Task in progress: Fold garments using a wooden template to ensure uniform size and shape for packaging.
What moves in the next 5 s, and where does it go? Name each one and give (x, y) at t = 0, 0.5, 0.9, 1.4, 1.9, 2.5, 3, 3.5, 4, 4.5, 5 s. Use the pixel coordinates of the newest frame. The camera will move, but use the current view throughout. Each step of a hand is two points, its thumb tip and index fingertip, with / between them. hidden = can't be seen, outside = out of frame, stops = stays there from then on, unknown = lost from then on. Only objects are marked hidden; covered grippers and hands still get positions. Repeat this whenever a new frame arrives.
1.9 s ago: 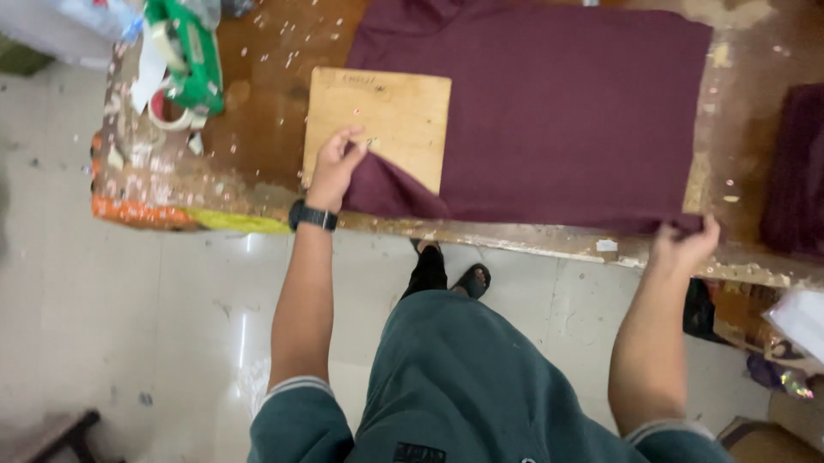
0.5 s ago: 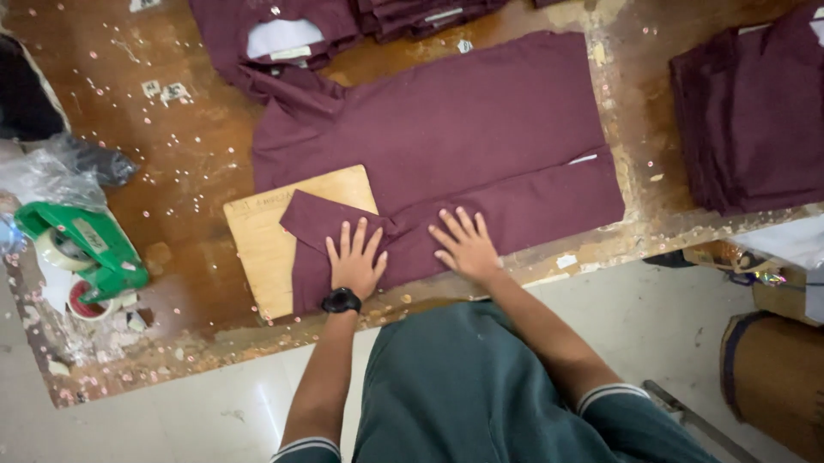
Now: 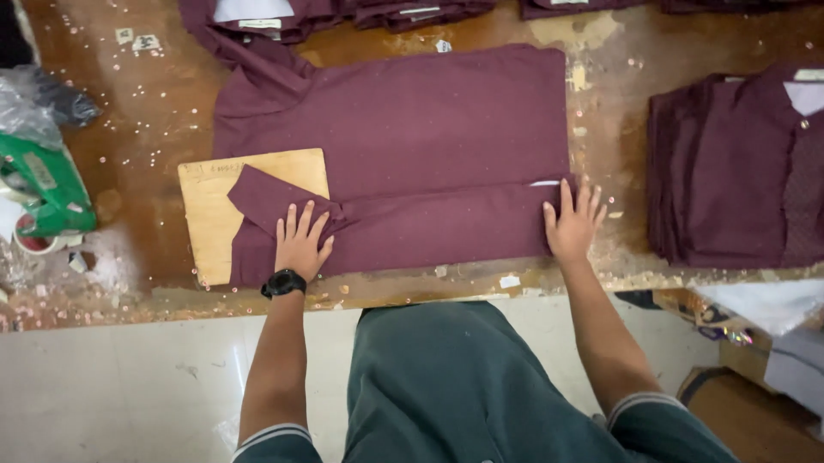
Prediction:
maroon shirt: (406, 161) (404, 161) (393, 158) (389, 142) (380, 168) (396, 199) (386, 208) (364, 205) (367, 202) (389, 201) (387, 204)
left hand: (331, 240)/(326, 214) (271, 223)/(267, 205) (264, 179)/(248, 162) (248, 61)/(210, 56) (229, 146)/(206, 128) (243, 227)/(247, 231) (234, 229)/(220, 221) (236, 234)/(222, 218) (343, 229)/(338, 202) (454, 226)/(458, 196) (530, 227)/(533, 202)
right hand: (541, 207)/(556, 183) (472, 208)/(473, 189) (376, 221)/(370, 211) (505, 48)/(507, 26) (528, 114)/(529, 101) (550, 206)/(551, 198) (345, 183)/(336, 172) (323, 232)/(317, 224) (377, 196)/(377, 173) (595, 177)/(607, 165) (549, 182)/(547, 159)

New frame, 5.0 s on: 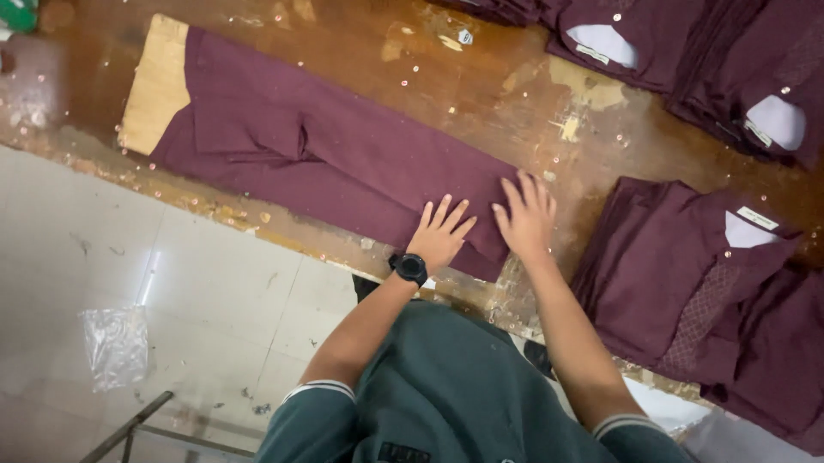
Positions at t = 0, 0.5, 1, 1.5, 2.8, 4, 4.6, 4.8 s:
maroon shirt: (341, 154) (340, 168) (326, 162) (307, 161) (193, 116) (201, 113) (229, 130) (229, 130)
wooden folding template board: (156, 86) (156, 86) (156, 86) (156, 86) (156, 90) (286, 191) (295, 204) (295, 204)
left hand: (464, 241)/(477, 219) (480, 283)/(492, 254) (435, 242)/(432, 240) (364, 228)/(351, 224) (148, 153)/(165, 157) (206, 216)/(203, 206) (220, 210)/(217, 208) (219, 207)/(219, 207)
right hand: (498, 206)/(506, 183) (516, 195)/(521, 178) (472, 154)/(478, 140) (446, 212)/(420, 194) (115, 92)/(118, 84) (301, 110)/(274, 102) (313, 125)/(318, 112) (311, 123)/(320, 109)

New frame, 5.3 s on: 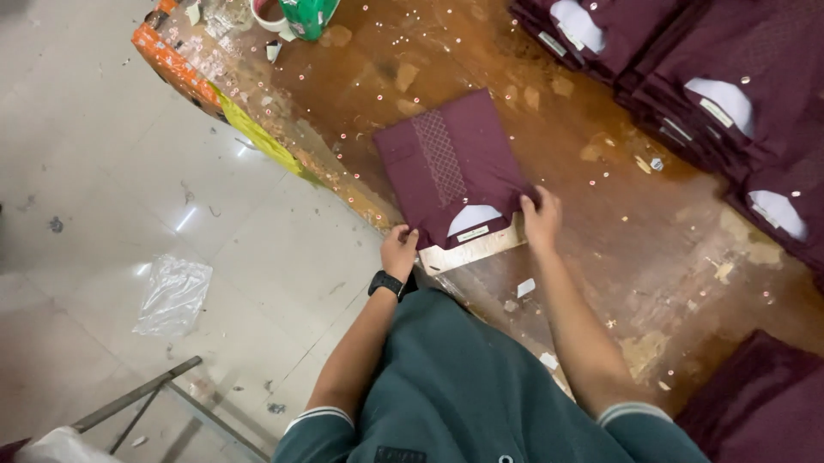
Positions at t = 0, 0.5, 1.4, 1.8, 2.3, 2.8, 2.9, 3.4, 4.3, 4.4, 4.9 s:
maroon shirt: (451, 167) (454, 161) (460, 162) (458, 149) (453, 145) (452, 147) (454, 147) (454, 148) (461, 145) stops
wooden folding template board: (472, 250) (476, 246) (568, 308) (611, 246) stops
left hand: (414, 229)/(407, 227) (411, 213)/(401, 212) (415, 214)/(410, 215) (402, 179)/(397, 178) (399, 190)/(392, 186) (400, 198)/(393, 197) (401, 199)/(393, 197) (403, 201)/(395, 198) (406, 188)/(399, 187) stops
right hand: (526, 198)/(537, 188) (495, 251)/(493, 253) (621, 350)/(622, 351) (604, 286)/(615, 281) (512, 192)/(523, 188) (513, 197)/(521, 195) (513, 198)/(520, 196) (503, 199)/(515, 198) stops

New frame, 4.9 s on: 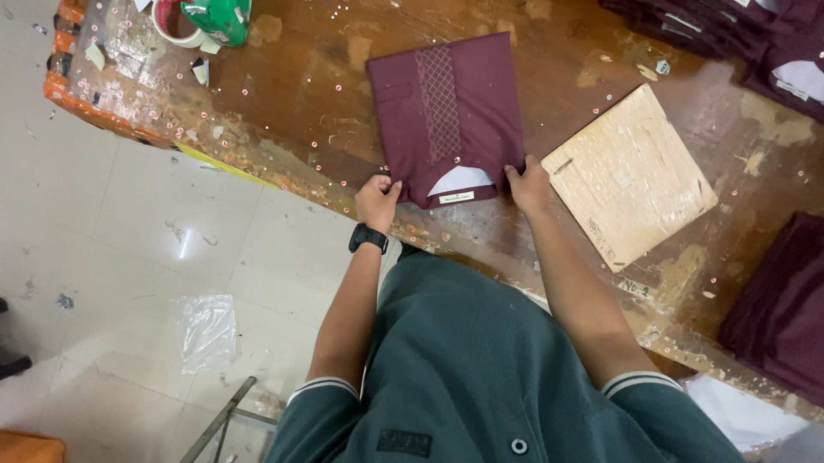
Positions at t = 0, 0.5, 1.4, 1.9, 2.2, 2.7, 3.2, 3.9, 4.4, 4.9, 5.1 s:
maroon shirt: (445, 118) (445, 119) (446, 120) (458, 157) (456, 158) (455, 167) (483, 88) outside stops
left hand: (399, 184)/(390, 184) (399, 185)/(391, 184) (400, 184)/(391, 184) (402, 188)/(389, 185) (402, 167)/(393, 167) (399, 146)/(395, 139) (410, 23)/(407, 17) (166, 68)/(121, 50) (425, 205)/(428, 179) (382, 283)/(367, 269) (368, 383)/(349, 377)
right hand: (508, 166)/(517, 166) (507, 167)/(517, 167) (509, 168)/(518, 167) (507, 189)/(525, 185) (514, 160)/(529, 159) (501, 166)/(507, 161) (538, 61)/(536, 48) outside (440, 195)/(435, 170) (416, 253)/(407, 235) (394, 324)/(383, 309)

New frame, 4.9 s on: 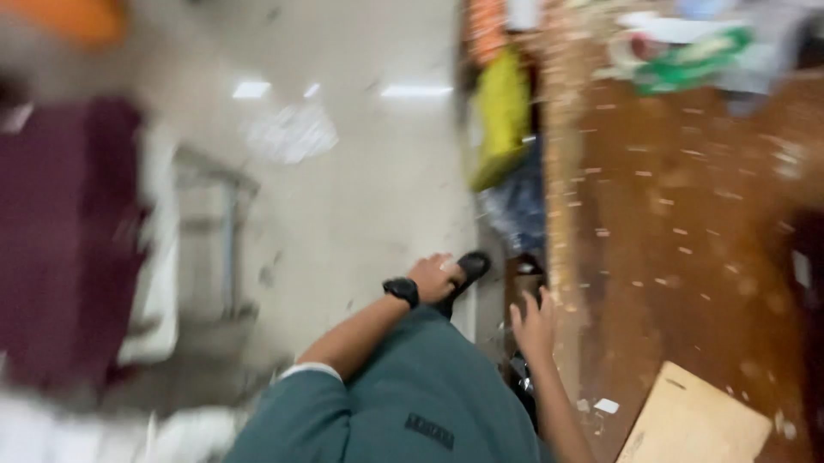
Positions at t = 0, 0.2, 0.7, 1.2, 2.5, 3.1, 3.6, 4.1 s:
maroon shirt: (64, 238) (64, 238) (64, 238) (20, 239) (354, 244) (509, 414) outside outside
left hand: (449, 287)/(455, 268) (340, 313)/(337, 292) (141, 314)/(152, 320) (91, 325)/(116, 319) (265, 206)/(268, 208) (475, 279)/(494, 273) (569, 356)/(567, 354) (624, 329)/(602, 329)
right hand: (511, 306)/(523, 292) (434, 314)/(441, 298) (279, 266)/(287, 253) (101, 184)/(130, 183) (465, 309)/(474, 304) outside outside outside

